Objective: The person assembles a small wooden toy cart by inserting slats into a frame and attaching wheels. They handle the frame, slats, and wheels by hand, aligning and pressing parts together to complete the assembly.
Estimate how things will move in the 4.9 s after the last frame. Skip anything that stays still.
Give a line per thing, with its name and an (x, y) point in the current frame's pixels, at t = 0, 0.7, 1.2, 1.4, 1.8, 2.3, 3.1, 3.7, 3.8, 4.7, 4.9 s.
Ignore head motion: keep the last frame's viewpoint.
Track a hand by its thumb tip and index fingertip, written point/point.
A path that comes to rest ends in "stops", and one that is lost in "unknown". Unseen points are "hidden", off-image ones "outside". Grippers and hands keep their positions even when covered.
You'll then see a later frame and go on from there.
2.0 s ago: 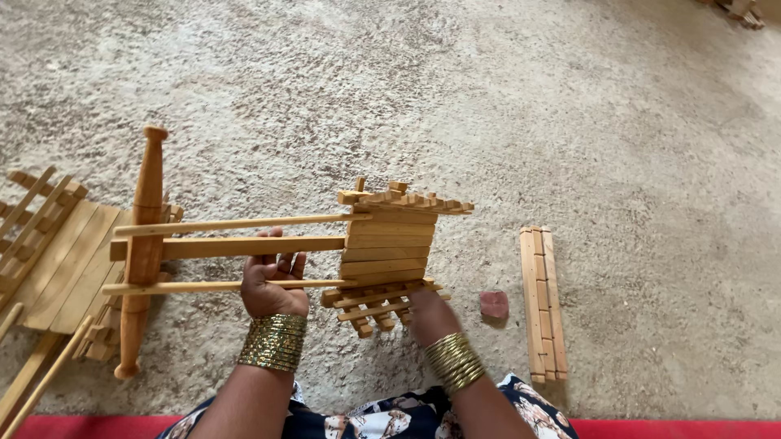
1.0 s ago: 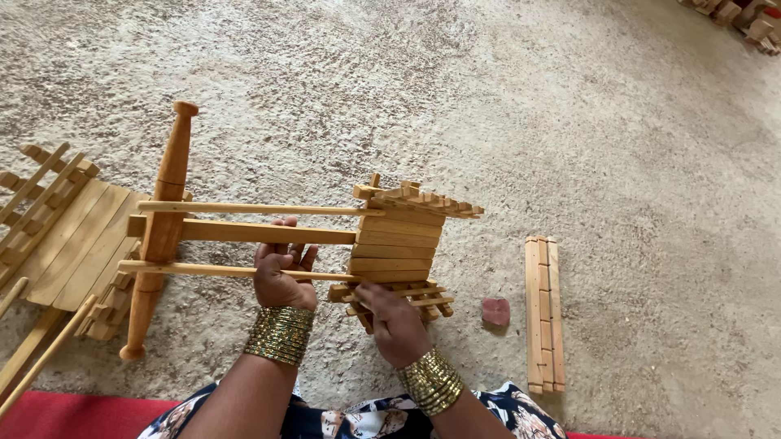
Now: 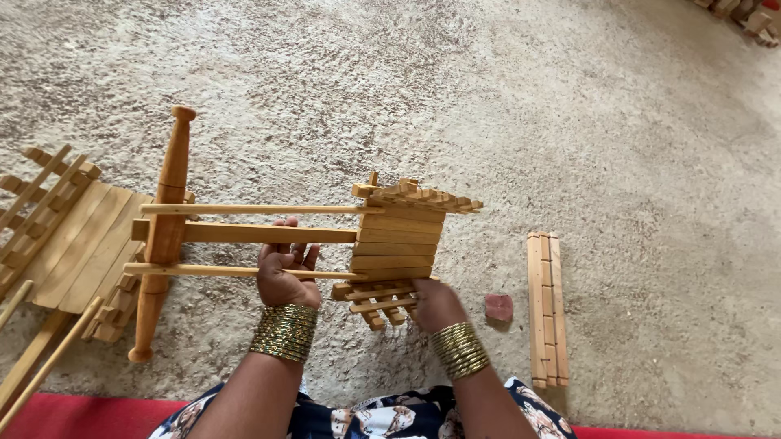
wooden toy bullock cart: (365, 238) (359, 239) (352, 240) (348, 243) (344, 243) (342, 246) (361, 238) (369, 238) (368, 238) (376, 237) (382, 237)
left hand: (289, 257)/(279, 222) (281, 256)/(272, 224) (277, 256)/(266, 229) (274, 257)/(258, 234) (270, 255)/(251, 236) (263, 255)/(250, 237) (279, 252)/(269, 222) (288, 254)/(279, 220) (288, 254)/(280, 221) (305, 246)/(298, 217) (309, 253)/(303, 216)
right hand: (421, 294)/(413, 288) (416, 295)/(405, 282) (433, 287)/(421, 274) (404, 302)/(388, 287) (423, 291)/(407, 277) (413, 284)/(405, 262) (399, 283)/(388, 279) (382, 290)/(371, 289) (410, 284)/(400, 281) (406, 268)/(425, 244) (407, 262)/(412, 248)

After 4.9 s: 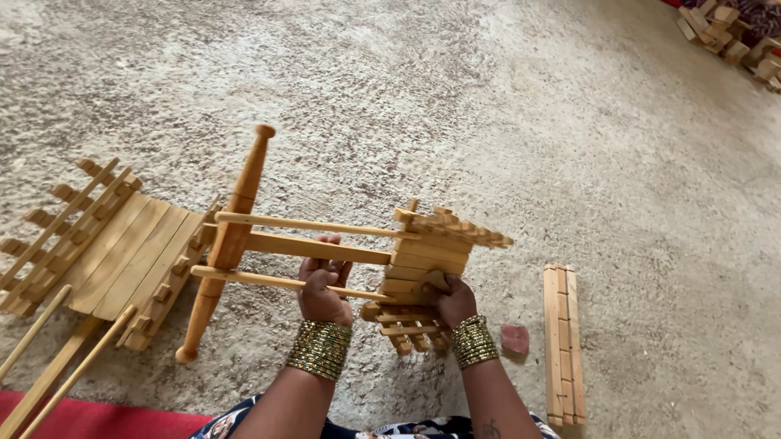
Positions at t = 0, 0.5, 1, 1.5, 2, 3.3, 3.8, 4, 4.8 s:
small brown sandpaper piece: (436, 282) (454, 281) (405, 272) (442, 246) (458, 254) (454, 268) (442, 262) (451, 265) (446, 254)
right hand: (422, 287)/(427, 273) (450, 282)/(454, 274) (398, 270)/(407, 261) (429, 246)/(436, 238) (452, 259)/(476, 252) (461, 269)/(466, 259) (436, 275)/(445, 266) (445, 276)/(452, 264) (445, 265)/(444, 245)

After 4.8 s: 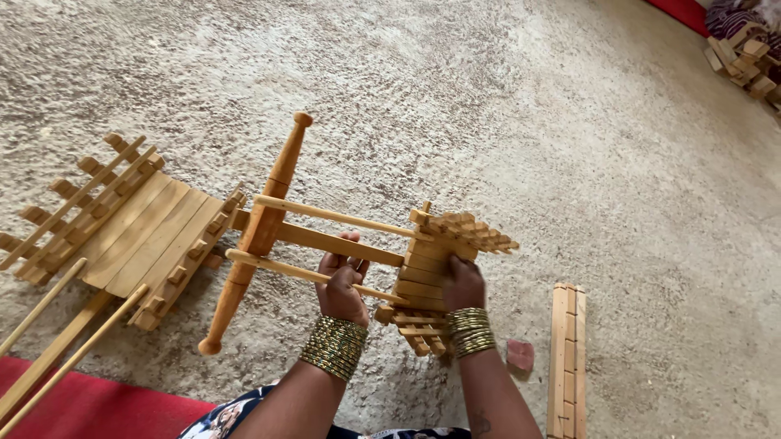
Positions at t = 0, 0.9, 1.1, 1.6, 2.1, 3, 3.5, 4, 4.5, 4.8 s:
wooden toy bullock cart: (412, 262) (398, 257) (406, 263) (392, 259) (405, 262) (409, 261) (413, 262) (408, 263) (404, 263) (401, 264)
small brown sandpaper piece: (454, 262) (454, 280) (454, 284) hidden hidden hidden hidden hidden hidden hidden
left hand: (351, 271)/(348, 236) (338, 274)/(334, 240) (341, 273)/(339, 237) (339, 272)/(333, 235) (342, 273)/(338, 237) (345, 272)/(343, 235) (348, 270)/(350, 237) (343, 271)/(343, 237) (338, 267)/(338, 234) (335, 270)/(329, 234)
right hand: (453, 273)/(453, 253) (412, 272)/(403, 267) (452, 282)/(453, 276) (394, 250)/(392, 252) (421, 289)/(420, 281) (460, 314)/(451, 309) (448, 311)/(436, 300) (415, 314)/(404, 311) (435, 320)/(428, 317) (441, 326)/(433, 319)

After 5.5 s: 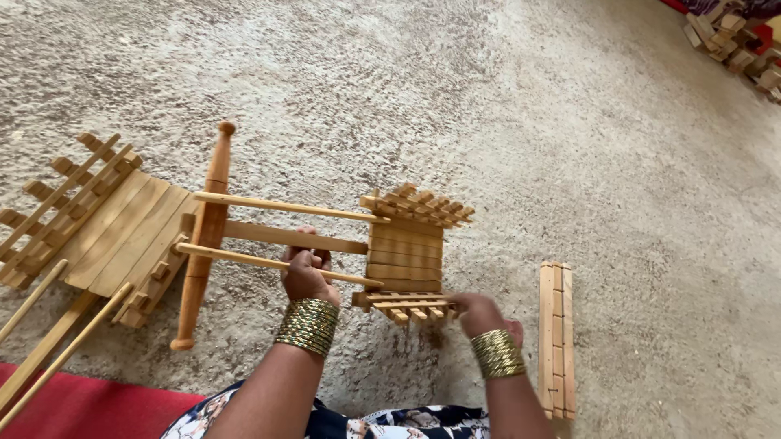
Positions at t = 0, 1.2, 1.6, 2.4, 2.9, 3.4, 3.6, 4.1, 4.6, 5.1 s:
wooden toy bullock cart: (378, 250) (367, 256) (368, 257) (362, 259) (363, 257) (379, 253) (386, 252) stops
left hand: (313, 254)/(307, 228) (303, 260)/(299, 240) (301, 258)/(293, 239) (295, 262)/(281, 240) (293, 265)/(276, 237) (303, 261)/(292, 225) (308, 261)/(302, 223) (311, 261)/(307, 221) stops
right hand: (457, 307)/(442, 298) (447, 295)/(431, 287) (421, 302)/(412, 295) (432, 305)/(424, 295) (409, 300)/(399, 297) (403, 309)/(394, 306) (403, 309)/(390, 308) (397, 306)/(388, 309) (436, 301)/(429, 297) (454, 290)/(450, 283)

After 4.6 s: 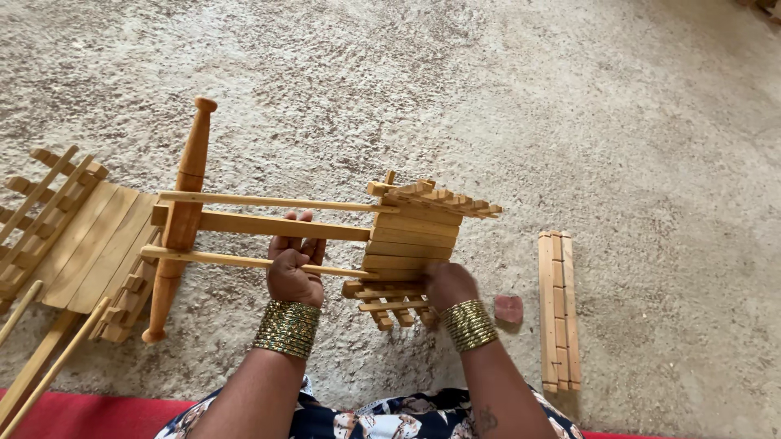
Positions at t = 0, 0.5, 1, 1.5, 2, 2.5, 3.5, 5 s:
wooden toy bullock cart: (379, 237) (380, 237) (380, 236) (387, 237) (401, 235) (394, 233) stops
small brown sandpaper piece: hidden (448, 267) (418, 260) (429, 242) (500, 237) (434, 206) (434, 207) (447, 206)
left hand: (301, 254)/(293, 214) (303, 255)/(295, 214) (304, 254)/(295, 212) (316, 254)/(307, 213) (333, 252)/(326, 210) (332, 249)/(325, 210) (339, 254)/(331, 214) (332, 251)/(323, 215)
right hand: (435, 282)/(428, 278) (453, 268)/(448, 262) (425, 266)/(423, 256) (427, 248)/(430, 240) (500, 236)/(501, 228) (436, 199)/(438, 202) (446, 203)/(449, 201) (437, 199)/(446, 203)

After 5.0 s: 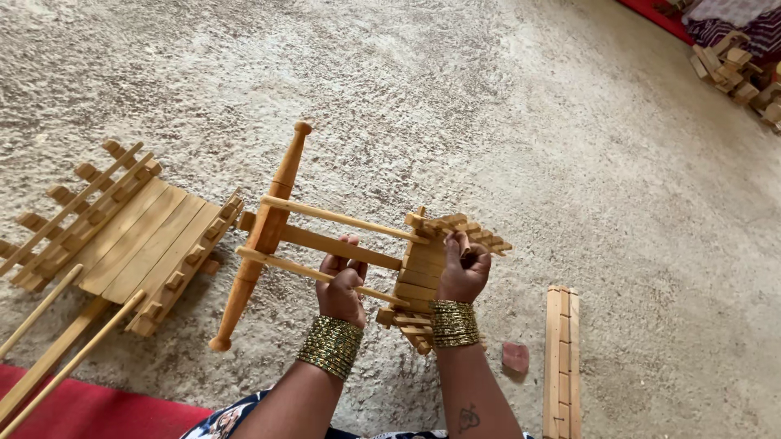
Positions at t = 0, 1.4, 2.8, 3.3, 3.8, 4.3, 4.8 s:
wooden toy bullock cart: (411, 267) (417, 268) (409, 269) (397, 271) (398, 270) (401, 262) (409, 247)
small brown sandpaper piece: (464, 249) (485, 264) (505, 268) (468, 275) (430, 282) (414, 281) (417, 273)
left hand: (352, 276)/(347, 239) (358, 275)/(356, 238) (341, 279)/(339, 238) (324, 278)/(321, 246) (336, 279)/(327, 244) (355, 256)/(335, 234) (338, 239)/(362, 232)
right hand: (455, 240)/(464, 246) (493, 255)/(491, 260) (507, 267)/(507, 261) (504, 255)/(496, 249) (429, 282)/(426, 277) (381, 291)/(375, 275) (378, 274)/(380, 242)

